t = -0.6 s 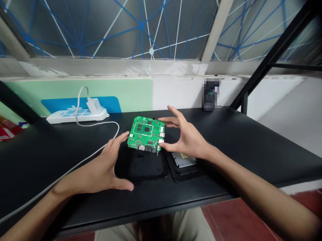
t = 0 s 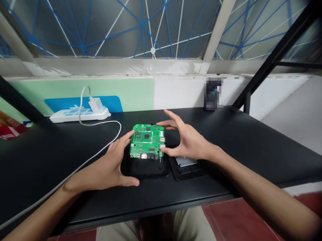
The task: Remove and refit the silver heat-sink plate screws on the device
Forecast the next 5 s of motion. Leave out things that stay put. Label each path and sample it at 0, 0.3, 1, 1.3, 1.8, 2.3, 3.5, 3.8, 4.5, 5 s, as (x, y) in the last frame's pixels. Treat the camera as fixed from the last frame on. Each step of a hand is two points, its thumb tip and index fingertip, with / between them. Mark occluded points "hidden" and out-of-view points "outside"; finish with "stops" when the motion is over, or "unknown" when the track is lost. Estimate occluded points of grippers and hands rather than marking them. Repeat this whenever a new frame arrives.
green circuit board: (147, 141) (146, 142) (143, 150) (142, 152) (142, 153) (143, 155) (142, 157) (138, 158) (137, 165) (137, 165)
black cover with silver heat-sink plate: (187, 163) (187, 163) (187, 163) (187, 163) (187, 163) (187, 163) (187, 163) (187, 163) (182, 159) (141, 137)
black plastic case shell: (147, 167) (142, 165) (122, 158) (122, 157) (122, 158) (123, 159) (123, 160) (120, 163) (119, 166) (119, 166)
left hand: (139, 183)/(134, 130) (138, 179)/(131, 128) (136, 173)/(134, 130) (136, 174)/(133, 134) (134, 174)/(134, 137) (132, 174)/(136, 142) (134, 176)/(134, 152) (131, 180)/(132, 154) (129, 189)/(131, 155) (137, 175)/(127, 125)
right hand: (163, 151)/(163, 109) (163, 153)/(161, 112) (162, 158)/(156, 120) (161, 160)/(155, 123) (160, 162)/(154, 125) (160, 164)/(152, 129) (164, 139)/(160, 121) (178, 150)/(171, 130) (201, 178)/(181, 131) (160, 161)/(153, 106)

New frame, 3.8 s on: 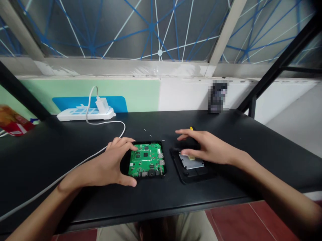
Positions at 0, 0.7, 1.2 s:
black cover with silver heat-sink plate: (192, 163) (191, 161) (158, 138)
left hand: (137, 181)/(137, 155) (135, 189)/(137, 155) (143, 175)/(134, 125)
right hand: (184, 152)/(177, 132) (207, 182)/(187, 133) (167, 162)/(162, 108)

